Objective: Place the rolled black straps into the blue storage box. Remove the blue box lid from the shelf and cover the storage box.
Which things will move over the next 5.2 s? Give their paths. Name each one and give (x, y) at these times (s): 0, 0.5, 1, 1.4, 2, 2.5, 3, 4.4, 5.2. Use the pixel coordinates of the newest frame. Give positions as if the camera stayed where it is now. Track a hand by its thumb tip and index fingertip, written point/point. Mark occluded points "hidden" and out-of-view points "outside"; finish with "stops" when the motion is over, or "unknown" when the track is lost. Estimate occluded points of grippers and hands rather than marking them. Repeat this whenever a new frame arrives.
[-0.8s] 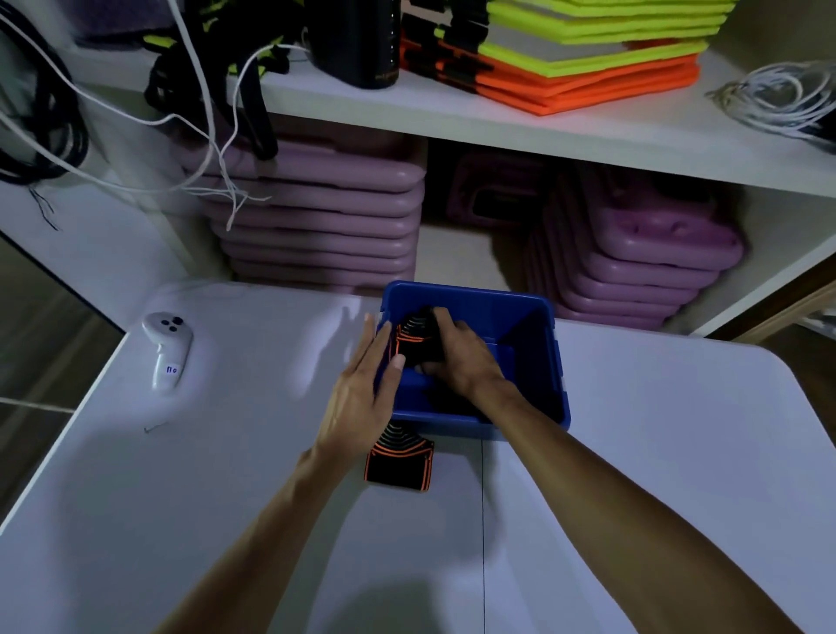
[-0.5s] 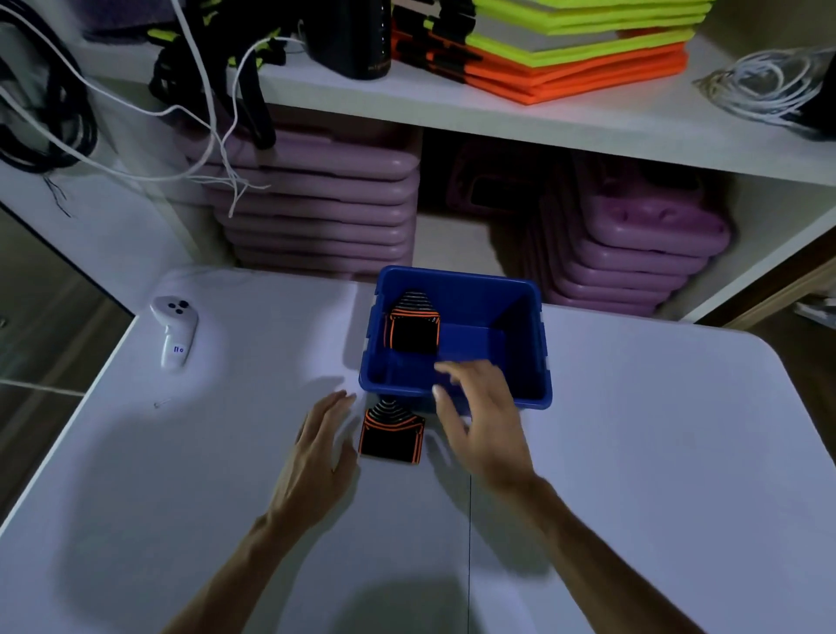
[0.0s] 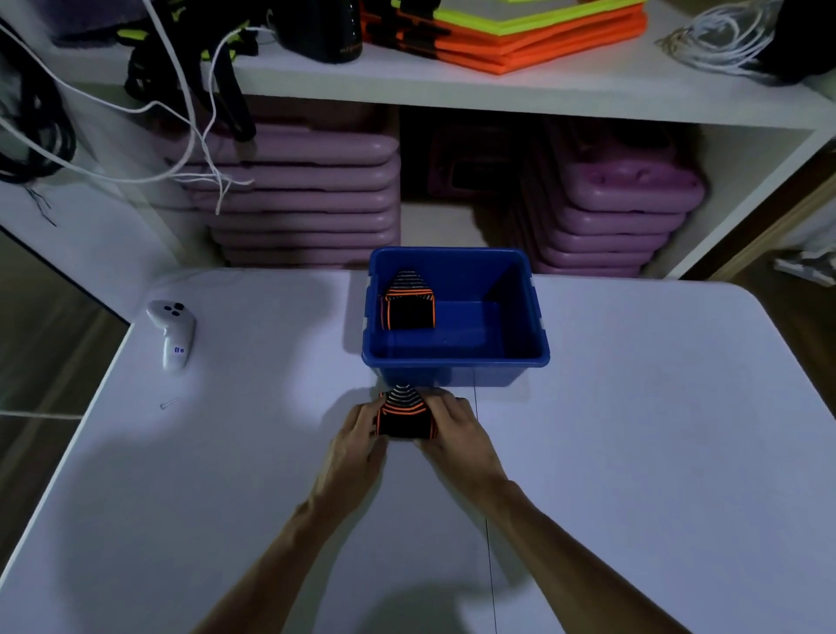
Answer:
rolled black strap with orange trim: (405, 413) (457, 350) (455, 303) (460, 299) hidden hidden hidden hidden hidden
blue box lid with black handle: hidden hidden hidden hidden hidden hidden hidden (475, 262) (451, 305)
left hand: (382, 434)/(387, 401) (380, 312)/(366, 279) (383, 313)/(366, 278) (398, 305)/(368, 275) outside unknown
right hand: (419, 426)/(421, 385) (475, 373)/(482, 324) (485, 312)/(473, 290) (463, 323)/(467, 270) outside unknown

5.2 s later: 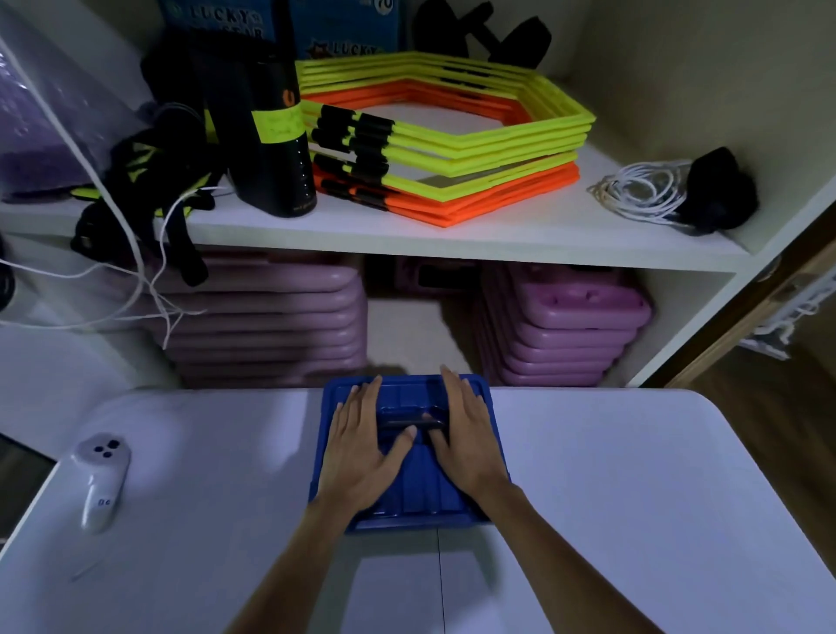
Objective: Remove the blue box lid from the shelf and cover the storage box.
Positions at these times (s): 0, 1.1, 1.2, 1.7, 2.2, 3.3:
left hand: (412, 429)/(377, 376) (351, 425)/(337, 416) (350, 426)/(324, 406) (360, 441)/(337, 409) (359, 442)/(337, 407) (345, 445)/(332, 407)
right hand: (431, 420)/(446, 369) (430, 423)/(438, 384) (432, 424)/(439, 385) (447, 432)/(490, 387) (455, 434)/(493, 434) (471, 425)/(487, 383)

